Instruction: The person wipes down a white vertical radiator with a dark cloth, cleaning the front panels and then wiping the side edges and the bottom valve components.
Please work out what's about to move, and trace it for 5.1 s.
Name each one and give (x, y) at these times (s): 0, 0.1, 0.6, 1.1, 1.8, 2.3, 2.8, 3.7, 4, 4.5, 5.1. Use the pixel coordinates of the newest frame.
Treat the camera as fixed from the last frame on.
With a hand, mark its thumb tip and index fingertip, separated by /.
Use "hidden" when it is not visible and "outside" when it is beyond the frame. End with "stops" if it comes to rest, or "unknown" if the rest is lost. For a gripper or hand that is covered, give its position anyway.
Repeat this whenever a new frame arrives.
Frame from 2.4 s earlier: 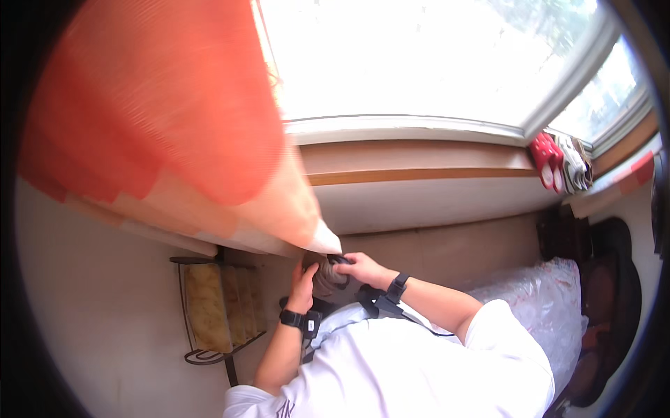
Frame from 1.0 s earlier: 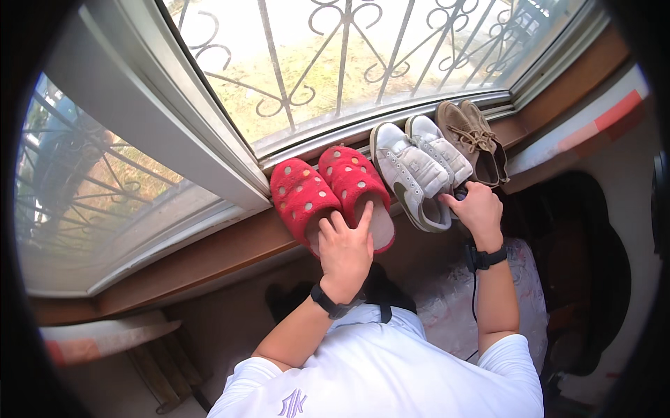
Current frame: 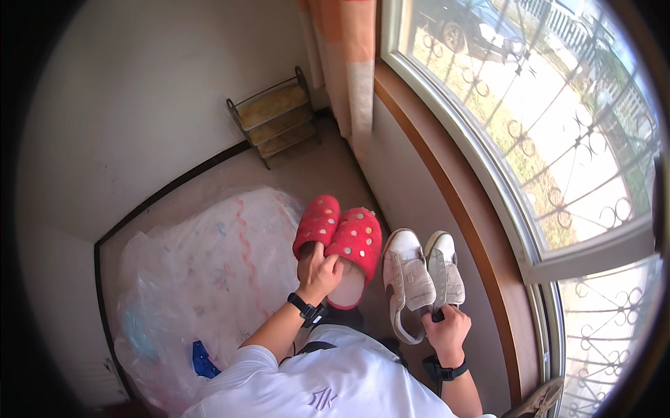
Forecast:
pair of red polka-dot slippers: (337, 247) (300, 229) (256, 173) (240, 102) (250, 110) (273, 239) stops
pair of white sneakers: (423, 280) (384, 241) (295, 128) (262, 67) (268, 78) (338, 222) stops
dark gray-brown cloth: (437, 316) (419, 284) (346, 165) (303, 118) (292, 108) (398, 407) outside hidden hidden hidden hidden
left hand: (339, 261)/(336, 258) (316, 249)/(312, 245) (277, 204)/(273, 200) (253, 134)/(251, 134) (270, 148)/(264, 142) (375, 326)/(380, 321) outside unknown
right hand: (429, 315)/(441, 319) (412, 285)/(425, 288) (338, 168)/(350, 167) (289, 103)/(298, 101) (289, 110)/(293, 109) (408, 363)/(411, 361) outside unknown

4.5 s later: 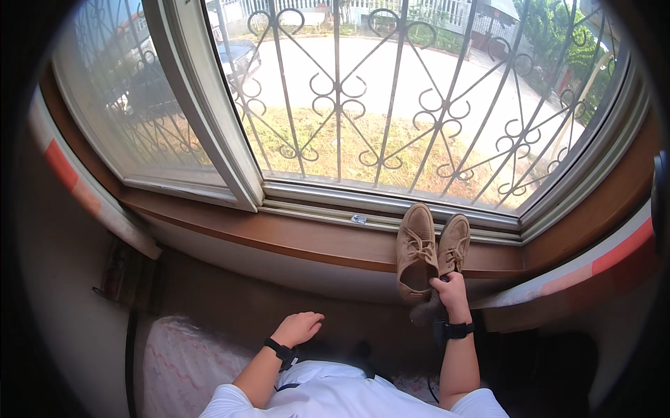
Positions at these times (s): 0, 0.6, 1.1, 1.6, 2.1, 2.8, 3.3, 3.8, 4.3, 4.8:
pair of brown lace-up shoes: (432, 251) (207, 274) (148, 278) (138, 269) (127, 260) (142, 268) (140, 268) hidden hidden hidden
dark gray-brown cloth: (426, 310) (243, 306) (166, 279) (150, 263) (140, 258) (150, 264) (148, 263) (118, 282) (89, 321) (86, 347)
left hand: (319, 324)/(321, 318) (222, 319)/(225, 314) (165, 328)/(165, 326) (188, 355)/(190, 356) (178, 338)/(180, 339) (163, 306)/(169, 306) (155, 304)/(159, 302) (148, 312)/(151, 311) (93, 323)/(97, 327) (88, 350)/(93, 356)
right hand: (431, 281)/(434, 283) (224, 286)/(234, 281) (154, 276)/(158, 272) (139, 269)/(144, 264) (131, 261)/(134, 257) (143, 262)/(145, 260) (144, 263)/(146, 263) (115, 284)/(118, 283) (85, 320)/(85, 326) (82, 346)/(81, 351)

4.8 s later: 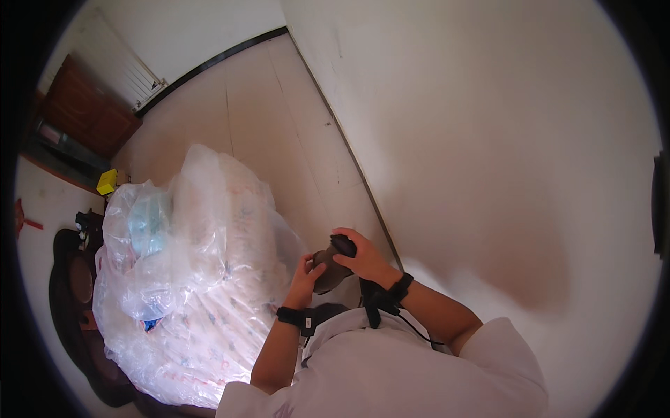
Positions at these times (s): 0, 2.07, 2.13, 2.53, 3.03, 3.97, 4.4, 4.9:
dark gray-brown cloth: (330, 265) (169, 63) (168, 63) (157, 57) (149, 64) (118, 51) (102, 37) (139, 70)
left hand: (322, 263)/(316, 253) (167, 73)/(162, 71) (166, 71)/(162, 69) (151, 65)/(149, 66) (144, 68)/(141, 70) (119, 54)/(114, 53) (102, 30)/(98, 29) (140, 73)/(137, 73)
right hand: (335, 256)/(333, 230) (176, 58)/(172, 55) (175, 57)/(171, 54) (163, 50)/(161, 47) (153, 59)/(155, 55) (120, 53)/(118, 50) (102, 27)/(100, 26) (136, 71)/(135, 69)

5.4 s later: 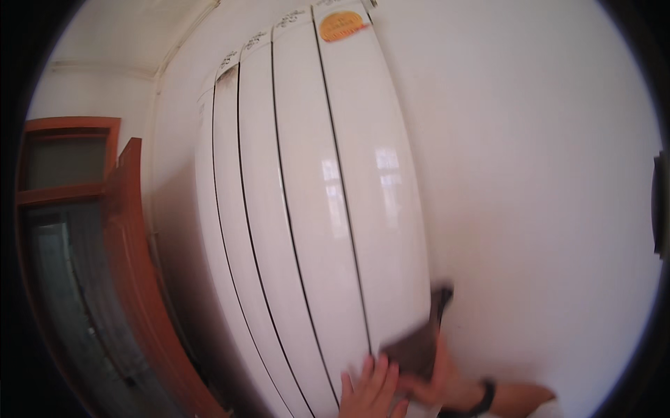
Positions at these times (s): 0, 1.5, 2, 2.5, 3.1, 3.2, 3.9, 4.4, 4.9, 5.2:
dark gray-brown cloth: (417, 345) (364, 188) (322, 82) (245, 106) (283, 273) (306, 303) (417, 183) (315, 176) (297, 330) (295, 389)
left hand: (399, 414)/(396, 386) (375, 224)/(358, 160) (326, 102)/(309, 59) (246, 121)/(236, 89) (282, 290)/(272, 258) (301, 307)/(297, 280) (419, 199)/(416, 171) (315, 186)/(311, 164) (300, 344)/(298, 324) (294, 394)/(297, 381)
right hand: (385, 399)/(417, 335) (396, 235)/(373, 159) (338, 92)/(324, 53) (252, 112)/(244, 80) (295, 306)/(286, 268) (309, 321)/(307, 288) (421, 205)/(425, 173) (326, 192)/(318, 160) (300, 350)/(300, 326) (295, 401)/(301, 384)

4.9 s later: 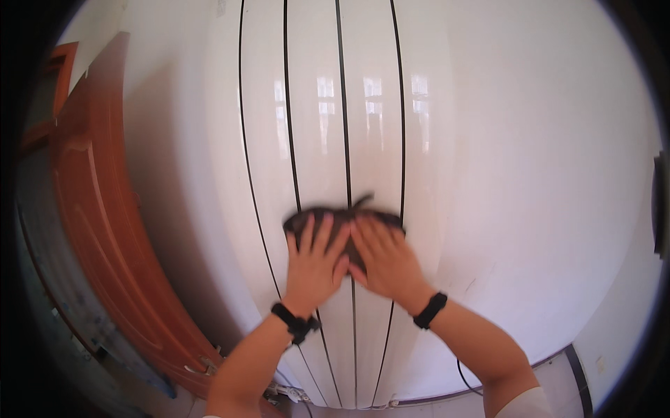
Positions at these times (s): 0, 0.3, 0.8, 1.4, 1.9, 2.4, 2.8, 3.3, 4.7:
dark gray-brown cloth: (347, 237) (345, 332) (136, 180) outside hidden hidden hidden hidden (360, 378)
left hand: (347, 259)/(348, 227) (342, 340)/(348, 318) (151, 224)/(115, 124) outside unknown
right hand: (353, 266)/(356, 227) (348, 349)/(356, 321) (178, 247)/(148, 101) outside unknown

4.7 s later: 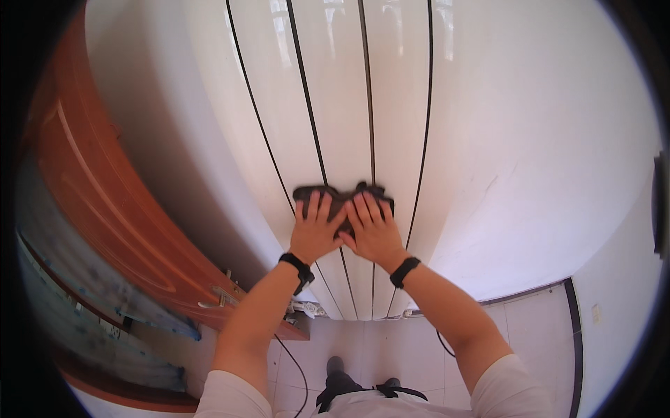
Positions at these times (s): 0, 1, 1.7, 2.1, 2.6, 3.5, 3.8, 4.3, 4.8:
dark gray-brown cloth: (343, 208) (276, 96) (336, 257) (335, 149) (353, 263) (287, 185) (244, 118) (320, 126) (349, 217)
left hand: (343, 230)/(344, 203) (274, 76)/(265, 41) (329, 268)/(331, 256) (337, 157)/(339, 133) (350, 265)/(353, 256) (283, 200)/(259, 181) (231, 137)/(219, 114) (315, 142)/(314, 107) (347, 225)/(346, 210)
right hand: (342, 233)/(347, 201) (282, 80)/(274, 38) (333, 277)/(335, 260) (343, 166)/(352, 128) (358, 276)/(363, 258) (285, 206)/(271, 188) (235, 142)/(226, 117) (323, 152)/(323, 121) (351, 234)/(350, 216)

